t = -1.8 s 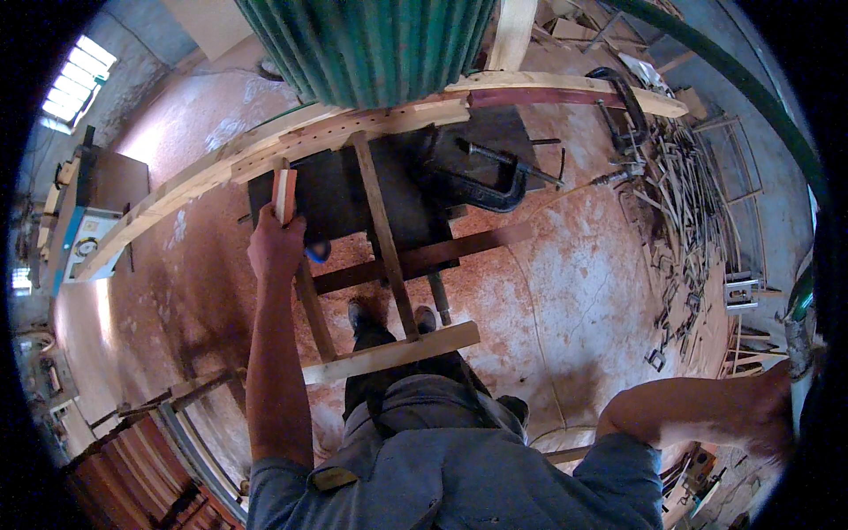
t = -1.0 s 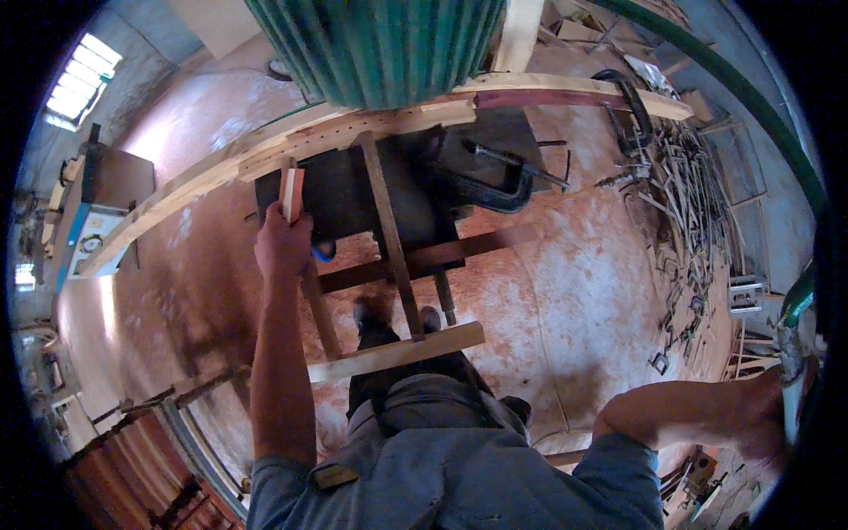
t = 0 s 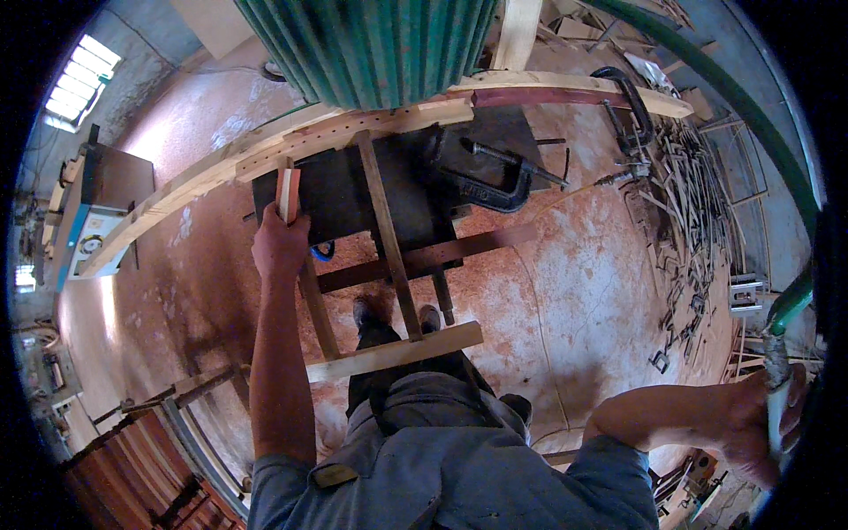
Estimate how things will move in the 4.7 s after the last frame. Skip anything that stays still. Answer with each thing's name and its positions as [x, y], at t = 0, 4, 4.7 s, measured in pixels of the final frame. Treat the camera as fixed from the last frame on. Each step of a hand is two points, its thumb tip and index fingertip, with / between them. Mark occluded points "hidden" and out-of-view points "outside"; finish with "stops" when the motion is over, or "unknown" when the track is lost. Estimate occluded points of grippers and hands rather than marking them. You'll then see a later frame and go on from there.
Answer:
reddish wooden strip: [288, 197] [296, 205] [260, 225]
left hand: [304, 215]/[280, 205] [309, 222]/[286, 210] [268, 238]/[243, 228]

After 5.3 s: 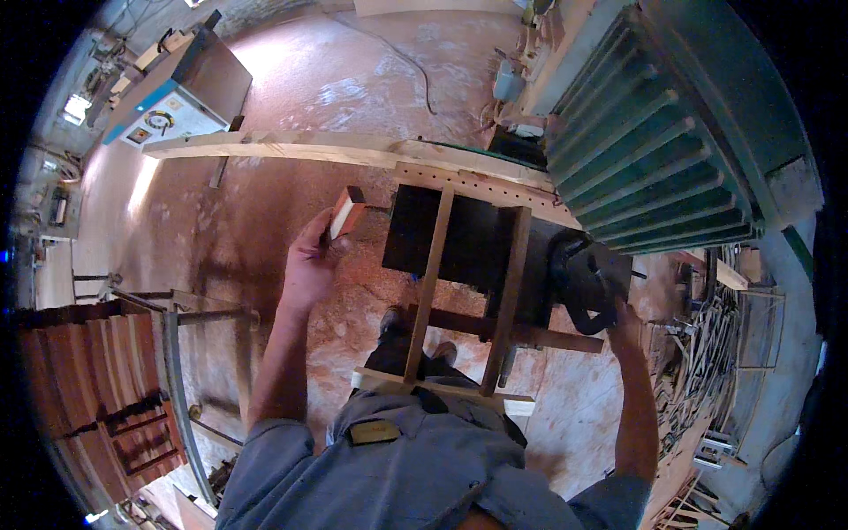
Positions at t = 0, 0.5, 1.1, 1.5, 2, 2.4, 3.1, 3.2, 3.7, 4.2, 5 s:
reddish wooden strip: [343, 217] [342, 221] [308, 225] [314, 246] [275, 236] [269, 221] [315, 166] [325, 165] stops
black C-clamp: [583, 285] [590, 300] [558, 380] [524, 377] [511, 372] [498, 360] [527, 327] [523, 310] [442, 197] [327, 174] [321, 167]
left hand: [347, 240]/[339, 212] [338, 241]/[333, 221] [315, 239]/[323, 229] [276, 261]/[293, 242] [264, 257]/[274, 231] [272, 231]/[283, 218] [323, 165]/[325, 161] [332, 160]/[334, 156] [343, 153]/[345, 155] [328, 160]/[340, 165] [332, 156]/[345, 159]
right hand: [612, 325]/[618, 291] [622, 341]/[628, 315] [552, 426]/[566, 393] [523, 431]/[539, 395] [514, 430]/[531, 391] [508, 418]/[524, 386] [520, 394]/[526, 371] [510, 388]/[520, 361] [433, 294]/[447, 268] [324, 235]/[335, 216] [315, 219]/[327, 210]

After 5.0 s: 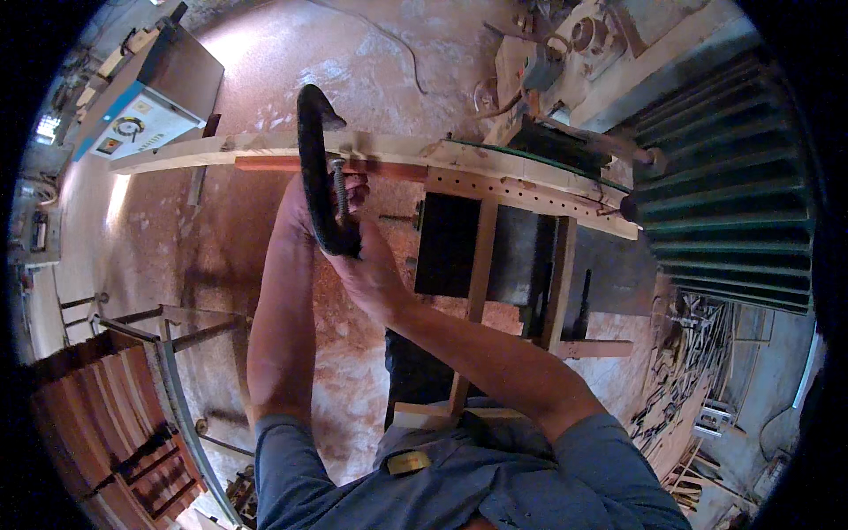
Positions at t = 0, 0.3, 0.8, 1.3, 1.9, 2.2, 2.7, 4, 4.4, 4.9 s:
black C-clamp: [321, 172] [317, 168] [325, 173] [364, 176] [383, 180] [382, 181] [384, 181] [382, 176] stops
right hand: [326, 241]/[337, 228] [318, 235]/[327, 221] [315, 242]/[326, 226] [309, 247]/[315, 258] [324, 242]/[320, 258] [331, 263]/[325, 268] [321, 270]/[331, 263] [340, 230]/[335, 235] [355, 215]/[348, 227] [355, 215]/[349, 225]

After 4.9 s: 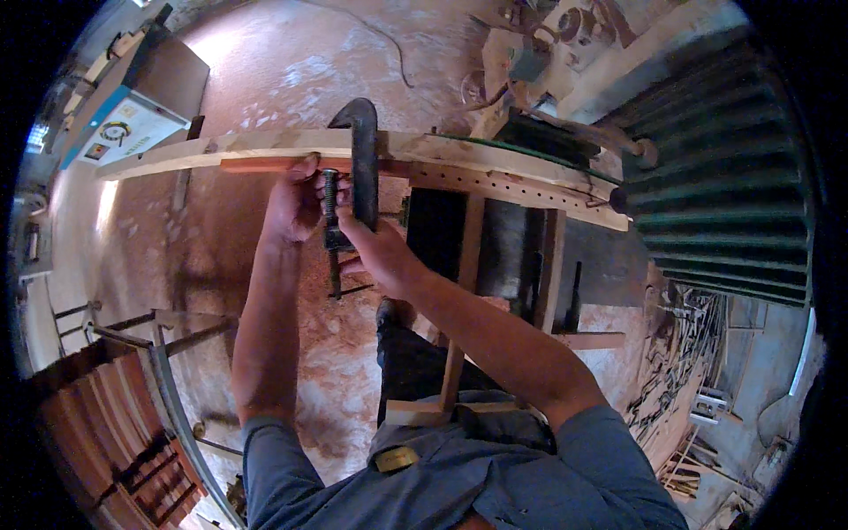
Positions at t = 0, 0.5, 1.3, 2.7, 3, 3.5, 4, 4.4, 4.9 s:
black C-clamp: [360, 175] [356, 177] [344, 175] [328, 178] [339, 177] [350, 177] stops
left hand: [313, 155]/[332, 164] [311, 155]/[330, 163] [304, 153]/[312, 156] [299, 157]/[307, 154] [310, 155]/[323, 160] [290, 176]/[319, 180] [318, 293]/[370, 283] [311, 290]/[313, 279] [328, 294]/[328, 274]
right hand: [340, 214]/[335, 223] [348, 165]/[340, 179] [341, 148]/[327, 179] [327, 146]/[325, 171] [331, 149]/[323, 166] [342, 147]/[335, 162] stops

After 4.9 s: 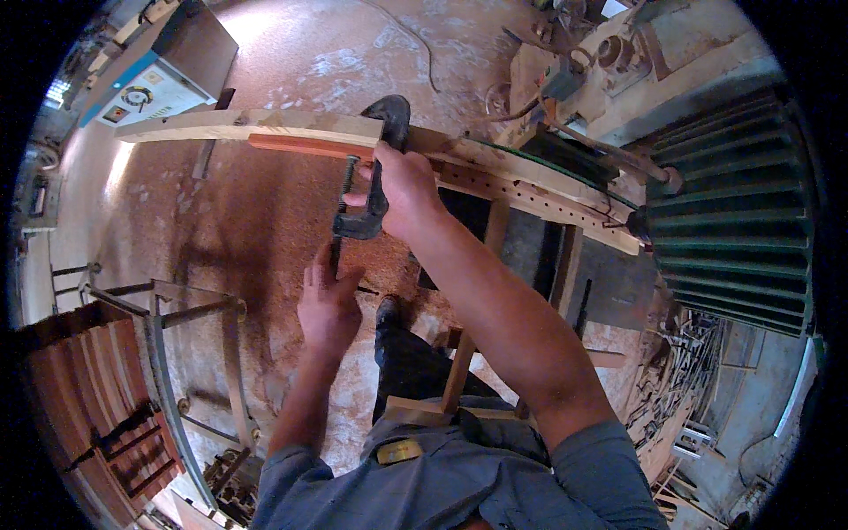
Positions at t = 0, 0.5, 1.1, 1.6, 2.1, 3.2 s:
left hand: [340, 283]/[344, 263] [353, 281]/[351, 263] [309, 283]/[336, 268] [319, 278]/[304, 272] [327, 275]/[314, 264] [330, 270]/[333, 259]
right hand: [377, 141]/[367, 152] [376, 139]/[365, 149] [370, 144]/[358, 151] [370, 143]/[360, 151] [356, 312]/[356, 303] [390, 338]/[392, 326]

